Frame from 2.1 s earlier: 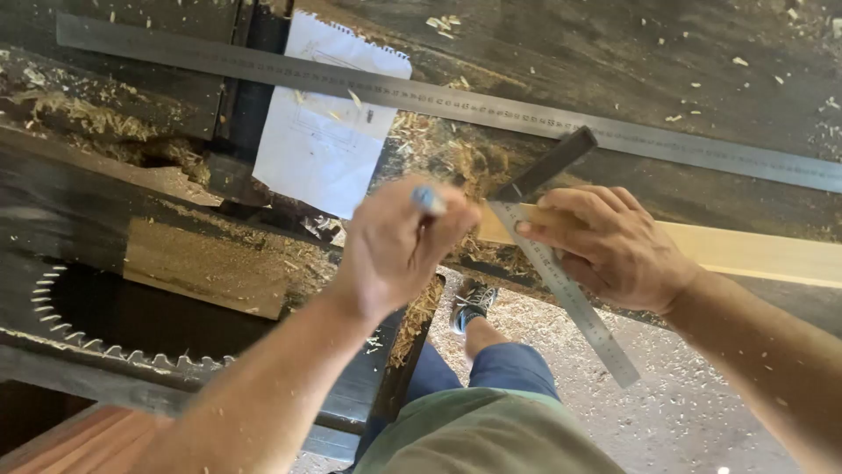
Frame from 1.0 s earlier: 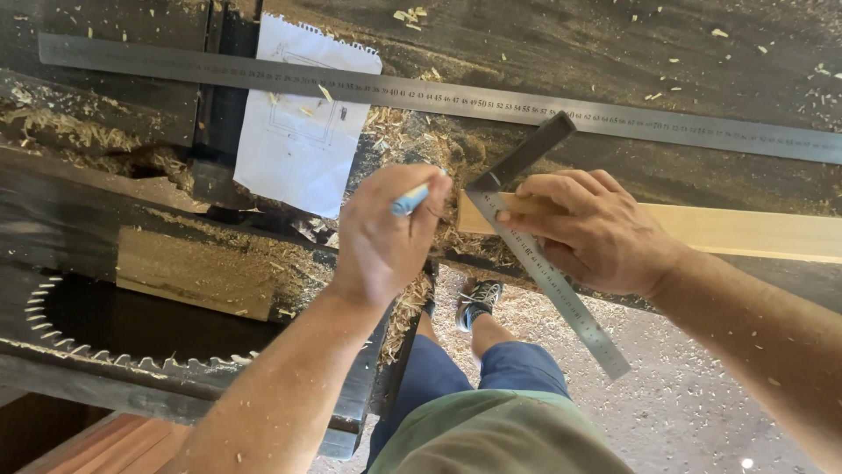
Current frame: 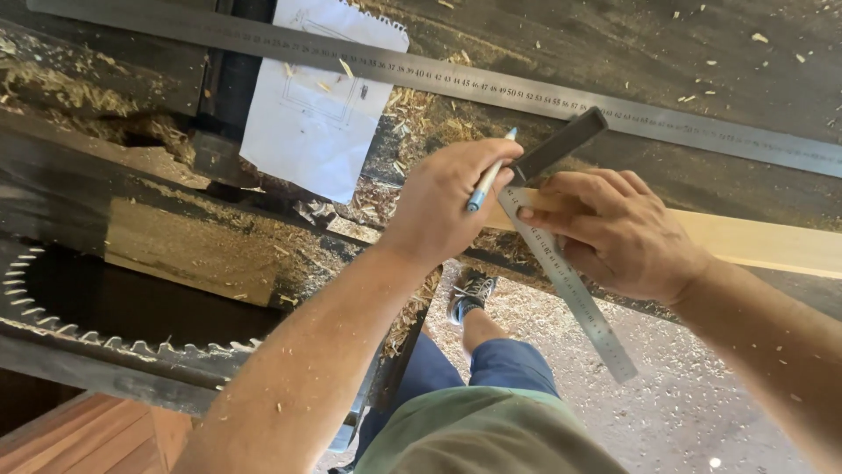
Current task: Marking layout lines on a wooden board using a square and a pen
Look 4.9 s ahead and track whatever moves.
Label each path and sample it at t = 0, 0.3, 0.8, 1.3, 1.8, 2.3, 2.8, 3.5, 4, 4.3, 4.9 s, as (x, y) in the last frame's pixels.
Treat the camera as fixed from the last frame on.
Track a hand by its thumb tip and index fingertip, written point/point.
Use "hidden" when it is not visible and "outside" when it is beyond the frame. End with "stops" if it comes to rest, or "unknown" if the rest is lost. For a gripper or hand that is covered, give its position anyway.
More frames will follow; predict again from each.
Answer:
blue and white pen: (491, 172) (485, 174) (482, 172) (481, 171) (484, 170) (534, 93) (523, 43) (507, 45) stops
left hand: (509, 172)/(519, 150) (502, 170)/(514, 155) (497, 170)/(511, 153) (496, 169)/(511, 151) (501, 169)/(515, 151) (528, 117)/(563, 72) (511, 54)/(545, 28) (545, 163)/(544, 146) (536, 157)/(537, 147) (538, 158)/(535, 151) (535, 165)/(525, 159)

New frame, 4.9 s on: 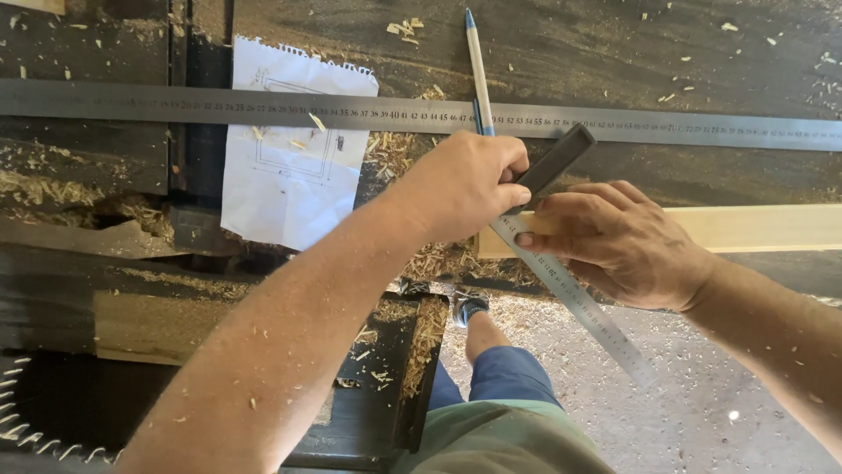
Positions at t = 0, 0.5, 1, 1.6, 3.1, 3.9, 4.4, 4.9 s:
blue and white pen: (479, 75) (479, 75) (479, 75) (479, 75) (479, 75) (457, 95) (496, 170) (468, 220)
left hand: (526, 194)/(515, 188) (521, 195)/(508, 191) (520, 193)/(506, 192) (518, 192)/(502, 193) (520, 192)/(505, 193) (484, 133)/(470, 140) (524, 180)/(524, 160) (503, 225)/(488, 223)

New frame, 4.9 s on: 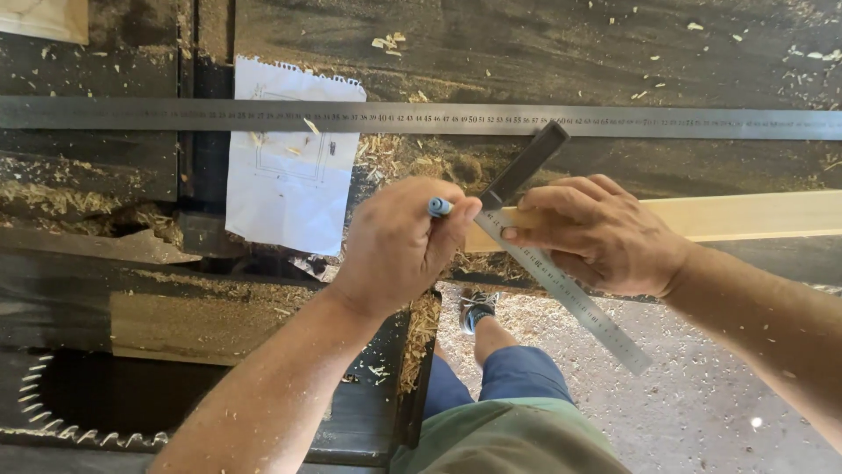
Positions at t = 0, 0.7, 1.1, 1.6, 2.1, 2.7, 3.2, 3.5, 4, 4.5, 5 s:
blue and white pen: (446, 208) (474, 244) (469, 246) (486, 263) (452, 260) (480, 276) (494, 284) (500, 288) (493, 274) (496, 270) (491, 267)
left hand: (472, 208)/(462, 208) (500, 248)/(492, 237) (494, 252)/(489, 241) (514, 271)/(499, 252) (476, 263)/(469, 246) (508, 282)/(495, 260) (523, 291)/(506, 268) (529, 296)/(515, 275) (519, 277)/(508, 260) (523, 270)/(506, 260) (518, 267)/(503, 257)

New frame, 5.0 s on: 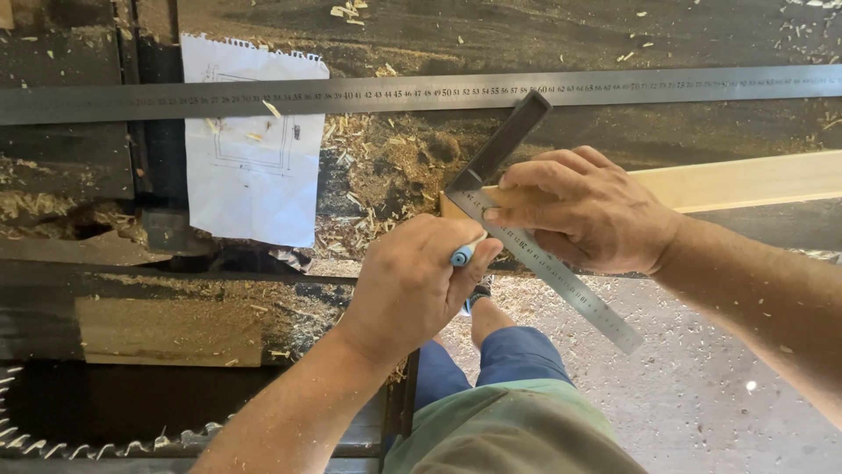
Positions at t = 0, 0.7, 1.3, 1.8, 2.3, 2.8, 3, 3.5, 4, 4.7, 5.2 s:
blue and white pen: (467, 250) (419, 242) (458, 259) (450, 255) (438, 238) (365, 226) (398, 299) (444, 423) (414, 451) (447, 385) (496, 307)
try square with black handle: (517, 242) (513, 240) (513, 240) (513, 239) (513, 239) (514, 238) (514, 236) (503, 232) (506, 235) (501, 234) (509, 237)
left hand: (494, 250)/(478, 240) (444, 245)/(446, 231) (486, 264)/(470, 242) (475, 257)/(469, 239) (465, 239)/(460, 223) (373, 236)/(382, 212) (413, 305)/(423, 279) (467, 442)/(465, 401) (430, 453)/(424, 434) (465, 389)/(446, 404) (523, 309)/(518, 325)

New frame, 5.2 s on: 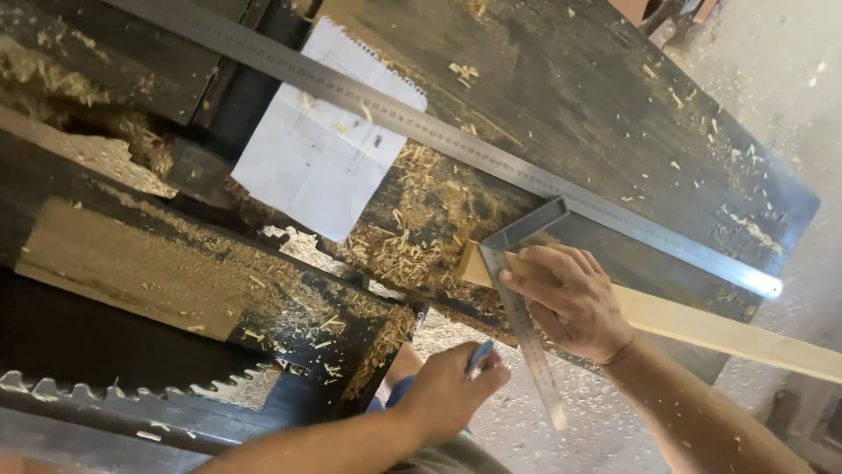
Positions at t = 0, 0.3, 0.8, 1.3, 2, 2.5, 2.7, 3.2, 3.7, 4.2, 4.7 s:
blue and white pen: (478, 358) (501, 339) (505, 342) (419, 366) (330, 472) (256, 471) (220, 465) (199, 449) outside outside outside
try square with black handle: (513, 303) (513, 297) (505, 297) (421, 298) (419, 397) (327, 401) (295, 387) (270, 380) (274, 377) (257, 405) (257, 405)
left hand: (503, 367)/(491, 380) (538, 349)/(530, 356) (534, 353)/(514, 368) (450, 364)/(439, 385) (359, 473)/(353, 462) (283, 461)/outside (244, 457)/(248, 466) (228, 448)/(204, 425) (262, 462)/(255, 434) outside outside
right hand: (535, 292)/(507, 276) (533, 291)/(513, 267) (532, 301)/(533, 253) (517, 306)/(523, 257) (514, 305)/(521, 257) (510, 304)/(518, 256) (506, 304)/(518, 255) (502, 308)/(517, 253) (506, 349)/(534, 322) (613, 438)/(611, 436) (647, 401)/(658, 419)

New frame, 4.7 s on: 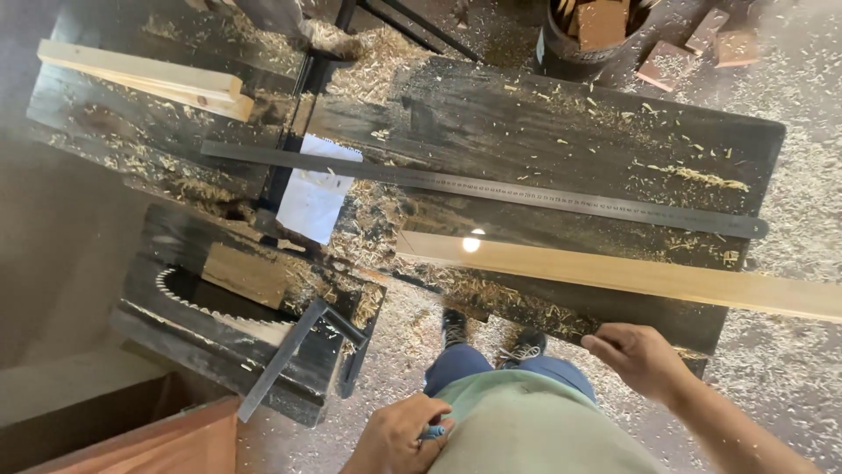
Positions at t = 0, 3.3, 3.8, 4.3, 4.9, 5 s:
blue and white pen: (434, 432) (533, 294) (553, 282) (540, 279) (525, 276) (524, 276)
long steel ruler: (454, 184) (633, 296) (657, 296) (685, 296) (597, 291) (601, 291)
left hand: (445, 429)/(448, 414) (561, 292)/(563, 306) (578, 283)/(591, 294) (546, 272)/(553, 280) (549, 271)/(557, 288) (548, 270)/(556, 287)

